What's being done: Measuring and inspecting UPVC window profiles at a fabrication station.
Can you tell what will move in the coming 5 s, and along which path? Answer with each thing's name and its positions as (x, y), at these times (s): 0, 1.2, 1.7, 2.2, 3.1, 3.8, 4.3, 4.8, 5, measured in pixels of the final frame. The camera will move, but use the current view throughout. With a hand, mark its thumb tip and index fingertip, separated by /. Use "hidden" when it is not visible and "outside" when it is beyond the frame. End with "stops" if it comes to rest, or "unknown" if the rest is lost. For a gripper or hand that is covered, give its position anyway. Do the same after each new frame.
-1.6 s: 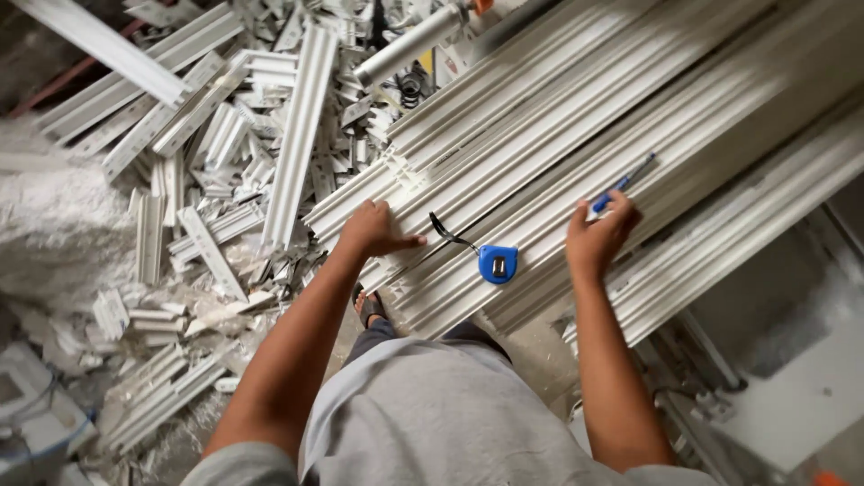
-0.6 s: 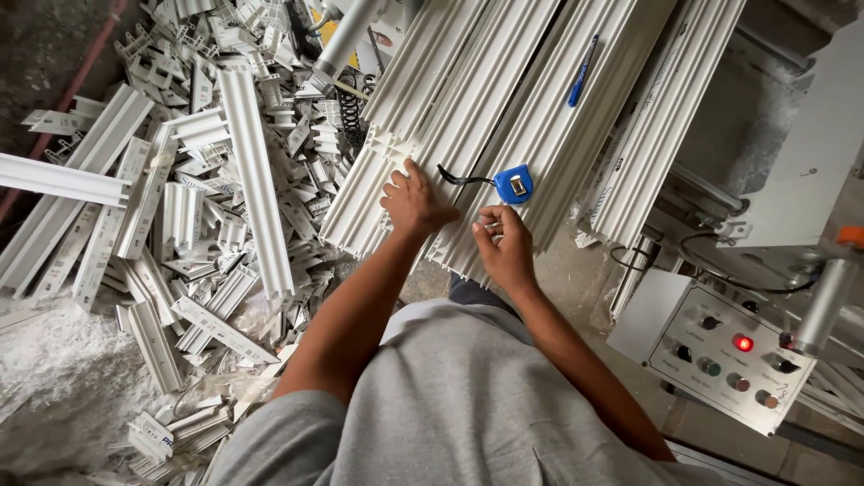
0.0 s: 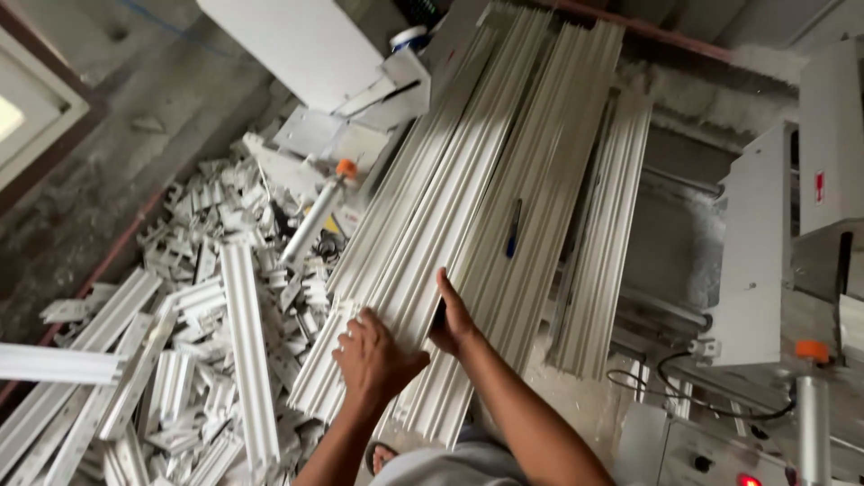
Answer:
long white uPVC profile: (452, 216) (474, 166) (445, 196) (428, 244) (404, 269) (432, 224) (442, 222) (434, 225) (436, 214)
right hand: (445, 269)/(409, 279) (479, 190)/(460, 189) (443, 224)/(437, 227) (438, 222)/(431, 231) (397, 346)/(402, 329) (463, 367)/(481, 342) (463, 356)/(482, 339) stops

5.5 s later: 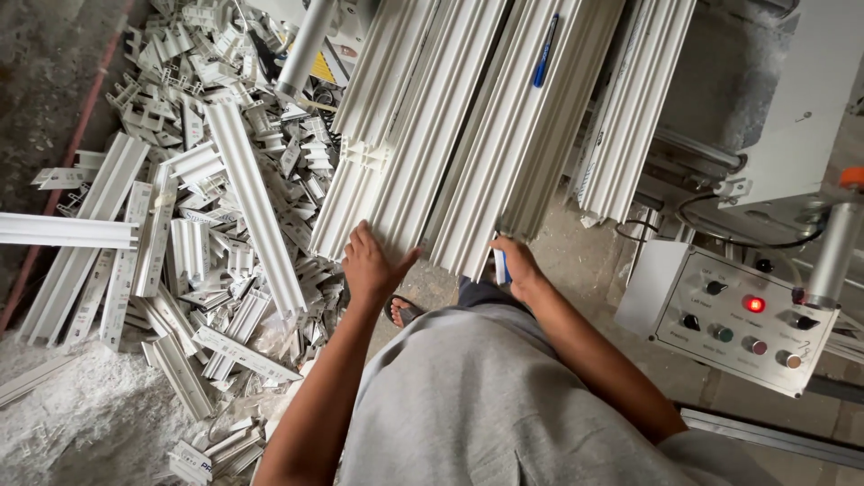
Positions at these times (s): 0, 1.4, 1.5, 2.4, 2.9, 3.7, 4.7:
blue tape measure: (501, 265) (493, 275) (471, 280) (466, 166) (456, 154) (453, 151) (436, 159)
left hand: (423, 254)/(364, 224) (477, 263)/(466, 249) (475, 256)/(483, 258) (483, 164)/(470, 150) (484, 152)/(455, 142) (473, 150)/(450, 140) (452, 150)/(434, 153)
right hand: (494, 239)/(489, 244) (500, 250)/(496, 247) (485, 253)/(476, 251) (472, 133)/(469, 158) (487, 126)/(490, 134) (485, 139)/(474, 125) (509, 115)/(515, 131)

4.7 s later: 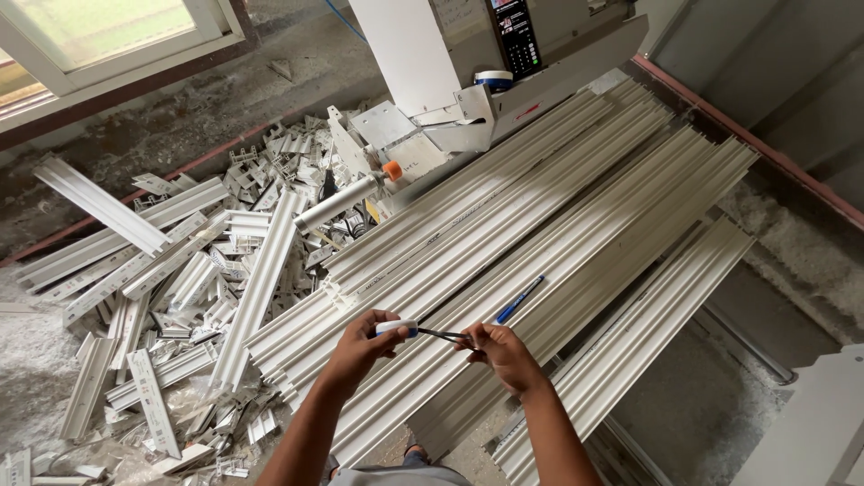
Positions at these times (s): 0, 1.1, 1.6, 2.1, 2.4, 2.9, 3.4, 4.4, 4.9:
blue tape measure: (396, 329) (423, 327) (426, 311) (456, 335) (511, 268) (505, 235) (511, 248) (488, 232) (488, 232)
left hand: (407, 331)/(398, 324) (417, 320)/(425, 319) (427, 310)/(429, 307) (469, 365)/(435, 335) (414, 443)/(396, 367) (401, 432)/(382, 362) (361, 440)/(335, 413) (385, 395)/(393, 375) (411, 428)/(436, 404)
right hand: (470, 333)/(470, 348) (528, 319)/(533, 311) (490, 336)/(490, 334) (446, 348)/(454, 313) (490, 278)/(518, 253) (487, 241)/(513, 225) (493, 247)/(520, 231) (421, 273)/(442, 242) (431, 348)/(444, 324)

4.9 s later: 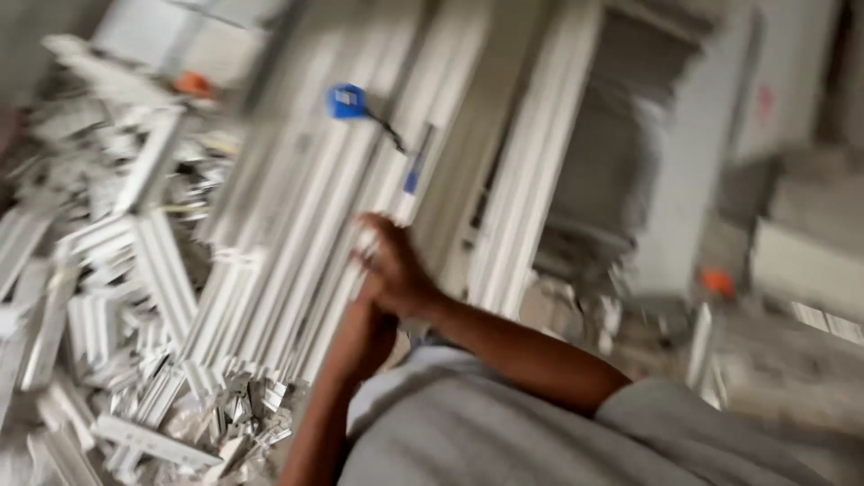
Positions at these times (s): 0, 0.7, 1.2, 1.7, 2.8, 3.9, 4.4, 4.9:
shorter white uPVC profile: (536, 162) (536, 162) (567, 125) (597, 127) (517, 109) (512, 95) (496, 130) (496, 130)
left hand: (390, 319)/(400, 286) (424, 393)/(463, 365) (494, 317)/(495, 306) (542, 239)/(507, 263) (474, 281)/(435, 232) (492, 262)/(441, 215) (457, 283)/(461, 249) (438, 361)/(462, 324)
right hand: (363, 244)/(364, 215) (467, 314)/(476, 296) (543, 227)/(568, 229) (553, 212)/(545, 218) (508, 137)/(499, 149) (504, 120)/(523, 129) (442, 208)/(437, 192) (452, 282)/(466, 252)

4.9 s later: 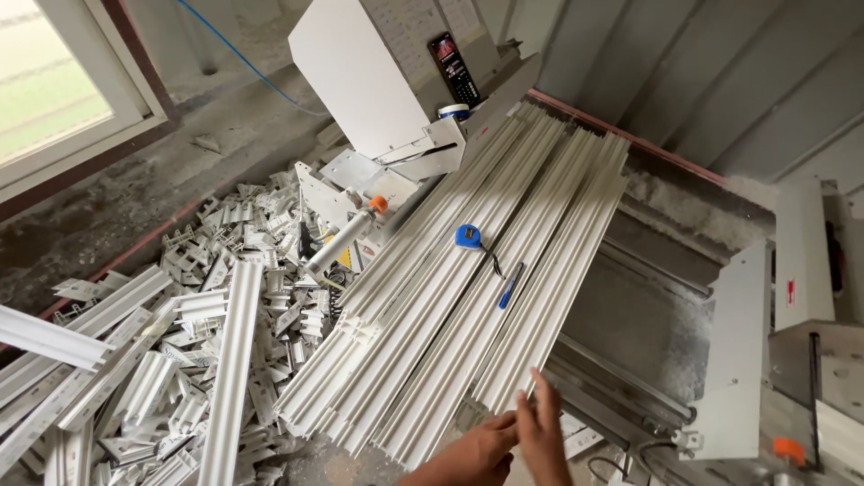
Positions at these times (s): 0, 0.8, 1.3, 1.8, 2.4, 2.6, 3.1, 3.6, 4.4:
left hand: (509, 459)/(538, 422) (483, 376)/(481, 355) (501, 350)/(528, 365) (530, 341)/(539, 371) (549, 355)/(550, 367) (531, 356)/(528, 365) (538, 364)/(545, 368) (538, 365)/(540, 371) (594, 446)/(605, 470)
right hand: (524, 389)/(534, 370) (502, 394)/(489, 365) (516, 376)/(496, 342) (522, 366)/(507, 377) (547, 352)/(514, 364) (516, 376)/(488, 362) (534, 351)/(510, 357) (532, 345)/(516, 374) (590, 411)/(567, 439)

